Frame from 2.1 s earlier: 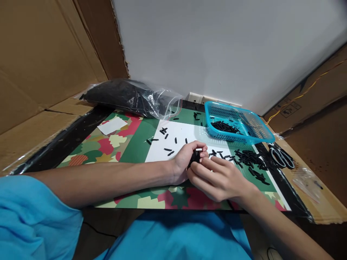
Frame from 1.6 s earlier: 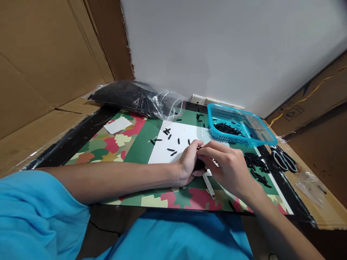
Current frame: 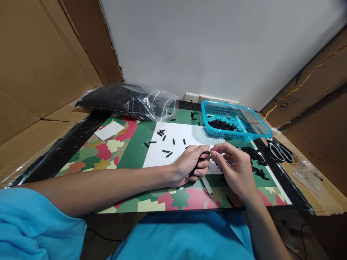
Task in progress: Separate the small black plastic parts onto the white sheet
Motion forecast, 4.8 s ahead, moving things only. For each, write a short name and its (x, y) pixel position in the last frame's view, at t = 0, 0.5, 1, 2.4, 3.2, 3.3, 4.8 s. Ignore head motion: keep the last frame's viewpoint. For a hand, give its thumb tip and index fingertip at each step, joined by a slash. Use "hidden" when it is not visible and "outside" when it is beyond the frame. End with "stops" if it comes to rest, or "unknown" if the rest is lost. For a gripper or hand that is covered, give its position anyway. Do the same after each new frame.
handful of small black plastic parts: (196, 165) (194, 159) (197, 160) (197, 160) (189, 152) (186, 150) (194, 152)
slim flat metal tool: (207, 184) (207, 184) (207, 184) (207, 184) (206, 183) (199, 171) (215, 165)
left hand: (213, 144)/(204, 157) (208, 148)/(200, 157) (211, 148)/(203, 161) (211, 148)/(202, 160) (200, 137)/(192, 151) (196, 136)/(189, 148) (205, 139)/(193, 156)
right hand: (212, 151)/(210, 156) (216, 149)/(215, 155) (214, 154)/(214, 154) (213, 155)/(214, 156) (199, 164)/(199, 167) (196, 168)/(195, 168) (214, 158)/(206, 159)

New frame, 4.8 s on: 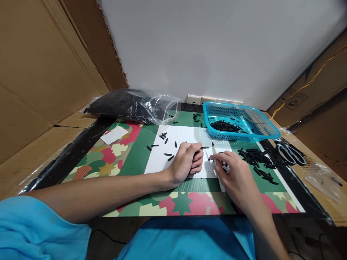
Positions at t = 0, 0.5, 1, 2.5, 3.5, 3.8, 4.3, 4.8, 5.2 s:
handful of small black plastic parts: (195, 155) (196, 157) (199, 165) (200, 159) (203, 162) (204, 164) (198, 162) stops
slim flat metal tool: (218, 169) (214, 183) stops
left hand: (207, 142)/(195, 159) (208, 144)/(196, 159) (217, 147)/(200, 167) (218, 150)/(202, 169) (215, 143)/(208, 166) (218, 147)/(208, 168) (216, 148)/(198, 162) stops
right hand: (217, 161)/(209, 162) (212, 163)/(206, 159) (216, 156)/(212, 155) (214, 156)/(213, 160) (212, 161)/(208, 164) (211, 162)/(207, 167) (216, 159)/(216, 159) stops

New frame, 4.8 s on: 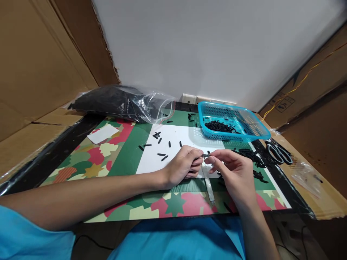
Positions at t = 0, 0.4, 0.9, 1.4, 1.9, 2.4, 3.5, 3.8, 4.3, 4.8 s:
left hand: (209, 151)/(193, 162) (209, 150)/(194, 162) (208, 151)/(194, 162) (207, 150)/(194, 161) (208, 150)/(194, 161) (207, 148)/(193, 160) (208, 149)/(193, 161) (203, 147)/(193, 162) (201, 161)/(195, 166) (204, 140)/(203, 163)
right hand: (208, 157)/(209, 159) (208, 157)/(209, 158) (207, 158)/(209, 156) (208, 157)/(209, 155) (210, 155)/(208, 157) (208, 157)/(206, 160) (208, 156)/(206, 158) (218, 148)/(216, 153) (209, 153)/(207, 154) (201, 159)/(197, 161)

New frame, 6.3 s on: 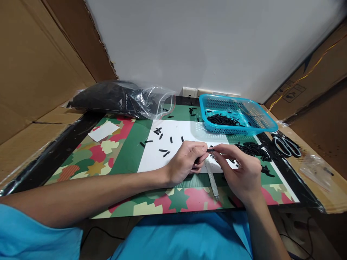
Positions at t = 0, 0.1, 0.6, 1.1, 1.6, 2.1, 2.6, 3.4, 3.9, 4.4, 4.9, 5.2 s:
handful of small black plastic parts: (196, 162) (196, 162) (197, 161) (197, 160) (195, 153) (196, 157) (196, 158) (194, 160) (195, 156) stops
left hand: (213, 147)/(199, 161) (213, 147)/(199, 161) (213, 146)/(200, 160) (216, 149)/(201, 161) (220, 150)/(203, 159) (216, 151)/(201, 159) (209, 145)/(199, 159) (214, 143)/(208, 147) (217, 144)/(206, 152) (219, 148)/(208, 154) (224, 155)/(213, 159) (222, 153)/(212, 158)
right hand: (216, 154)/(213, 153) (217, 153)/(214, 152) (217, 152)/(213, 151) (217, 152)/(213, 150) (219, 150)/(215, 145) (216, 152)/(214, 155) (215, 153)/(214, 156) (213, 154)/(211, 158) (217, 149)/(214, 160) (214, 151)/(213, 163) (212, 154)/(211, 168) (211, 155)/(211, 169)

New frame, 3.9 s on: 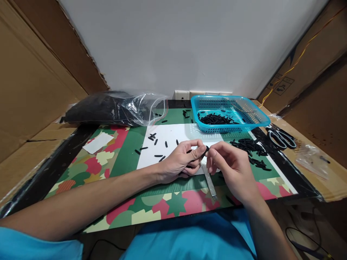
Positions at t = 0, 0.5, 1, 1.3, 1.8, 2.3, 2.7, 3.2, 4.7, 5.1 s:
handful of small black plastic parts: (189, 159) (190, 157) (190, 158) (190, 158) (187, 165) stops
left hand: (209, 146)/(200, 154) (211, 149)/(202, 156) (216, 155)/(207, 160) (214, 154)/(206, 160) (207, 145)/(201, 155) (206, 146)/(201, 155) (206, 145)/(199, 154) (207, 146)/(200, 154) (209, 148)/(196, 155) (210, 148)/(198, 156)
right hand: (209, 150)/(208, 161) (206, 153)/(207, 165) (204, 156)/(206, 170) (204, 157)/(206, 170) (204, 153)/(203, 164) (207, 152)/(208, 164) (206, 154)/(207, 154) (207, 153)/(206, 154) (210, 153)/(211, 152) (209, 154)/(211, 151)

